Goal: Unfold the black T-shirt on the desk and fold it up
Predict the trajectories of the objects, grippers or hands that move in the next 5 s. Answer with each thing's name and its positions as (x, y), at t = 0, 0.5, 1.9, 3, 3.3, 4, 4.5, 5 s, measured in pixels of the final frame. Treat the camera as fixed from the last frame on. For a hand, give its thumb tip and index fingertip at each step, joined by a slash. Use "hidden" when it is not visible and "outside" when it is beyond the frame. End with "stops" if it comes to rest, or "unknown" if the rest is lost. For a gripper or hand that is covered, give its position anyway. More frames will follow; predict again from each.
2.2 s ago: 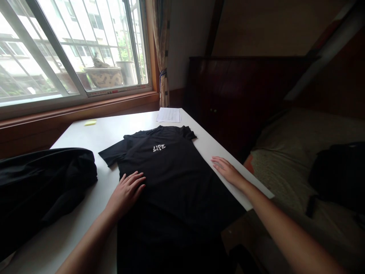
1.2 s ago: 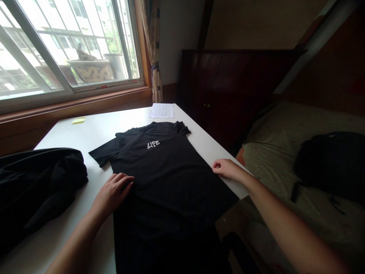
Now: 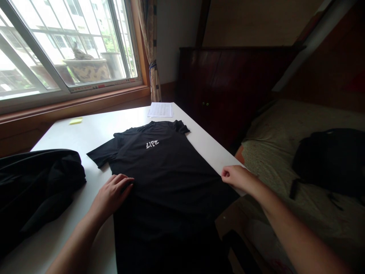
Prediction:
black T-shirt with white lettering: (163, 183) (163, 183) (166, 184) (167, 183) (167, 183) stops
left hand: (132, 186)/(134, 181) (132, 189)/(134, 186) (136, 186)/(137, 187) (137, 188)/(138, 190) (137, 188)/(138, 189) (139, 189)/(140, 190) (140, 186)/(141, 187) (142, 188)/(144, 190)
right hand: (225, 178)/(224, 180) (230, 184)/(227, 186) (236, 188)/(233, 187) (227, 177)/(227, 180) (230, 177)/(229, 180) (226, 171)/(225, 173) (225, 169)/(224, 171) (227, 168)/(225, 168)

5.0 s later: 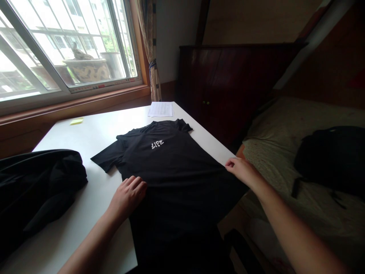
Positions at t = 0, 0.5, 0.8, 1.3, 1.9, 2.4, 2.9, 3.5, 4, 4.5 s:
left hand: (144, 187)/(145, 189) (145, 187)/(146, 189) (145, 187)/(145, 189) (146, 188)/(147, 190) (147, 188)/(147, 190) (148, 188)/(149, 190) (150, 189)/(156, 176) (150, 190)/(154, 175) (149, 193)/(151, 176) (147, 194)/(150, 176)
right hand: (228, 166)/(226, 167) (223, 167)/(218, 164) (225, 172)/(217, 163) (226, 172)/(220, 162) (223, 162)/(223, 165) (226, 163)/(226, 164) (225, 162)/(216, 157) (207, 163)/(201, 153) (208, 163)/(205, 151) (212, 163)/(208, 151)

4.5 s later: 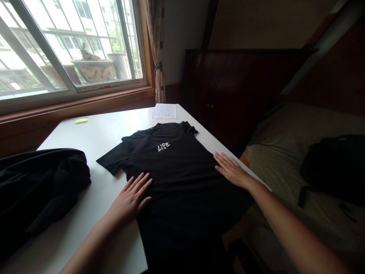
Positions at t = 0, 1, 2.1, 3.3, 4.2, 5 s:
black T-shirt with white lettering: (177, 185) (176, 184) (176, 184) (175, 182) (173, 186) (164, 197)
left hand: (150, 198)/(154, 180) (149, 198)/(153, 180) (149, 197)/(153, 180) (132, 188)/(135, 186) (121, 194)/(130, 184) (111, 188)/(115, 176)
right hand: (217, 168)/(213, 156) (225, 161)/(222, 153) (192, 150)/(191, 142) (189, 143)/(192, 137) (188, 147)/(192, 140) (188, 160)/(191, 149)

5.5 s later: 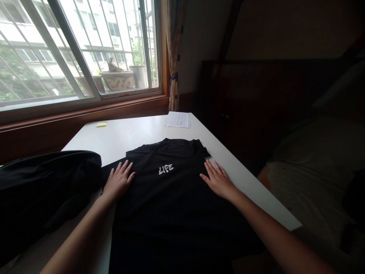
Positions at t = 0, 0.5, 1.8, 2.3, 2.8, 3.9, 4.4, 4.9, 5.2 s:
black T-shirt with white lettering: (170, 209) (170, 207) (170, 203) (171, 201) (170, 198) (170, 202) stops
right hand: (202, 175)/(205, 163) (207, 167)/(208, 160) (204, 145)/(208, 141) (204, 138)/(204, 130) (192, 143)/(189, 133) (203, 161)/(201, 158) (202, 161)/(203, 158) stops

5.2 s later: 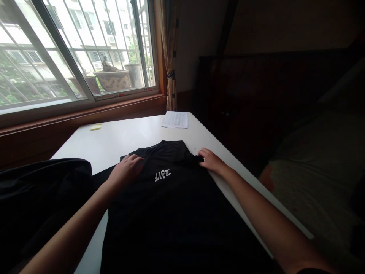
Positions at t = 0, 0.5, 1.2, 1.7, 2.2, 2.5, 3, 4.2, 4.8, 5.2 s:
black T-shirt with white lettering: (166, 215) (168, 210) stops
left hand: (142, 166)/(145, 160) (181, 149)/(178, 141) (188, 142)/(179, 136) (184, 149)/(180, 139) (176, 152)/(180, 144) (183, 153)/(187, 149) (186, 152)/(187, 144) (186, 157)/(190, 152) (183, 149)/(186, 144) (187, 149)/(186, 144)
right hand: (201, 162)/(198, 160) (201, 169)/(200, 168) (203, 157)/(204, 161) (203, 166)/(200, 163) (206, 165)/(202, 166) (204, 165)/(199, 165) (200, 170)/(204, 173) (205, 164)/(201, 162) (206, 167)/(201, 167) (207, 165)/(205, 166)

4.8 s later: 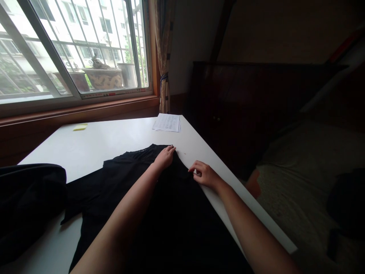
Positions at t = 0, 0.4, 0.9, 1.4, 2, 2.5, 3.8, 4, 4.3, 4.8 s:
left hand: (172, 154)/(176, 149) (176, 155)/(176, 149) (176, 155)/(178, 149) (185, 174)/(189, 165) (189, 185)/(197, 183) (197, 214)/(207, 209) (175, 165)/(174, 156) (173, 163)/(172, 154) (172, 164)/(171, 154) (167, 164)/(165, 154)
right hand: (194, 174)/(189, 174) (195, 172)/(193, 173) (197, 171)/(196, 172) (197, 174)/(193, 176) (196, 173)/(195, 171) (195, 169)/(194, 170) (199, 174)/(191, 173) (196, 174)/(189, 172) (180, 169)/(176, 160) (183, 169)/(181, 158)

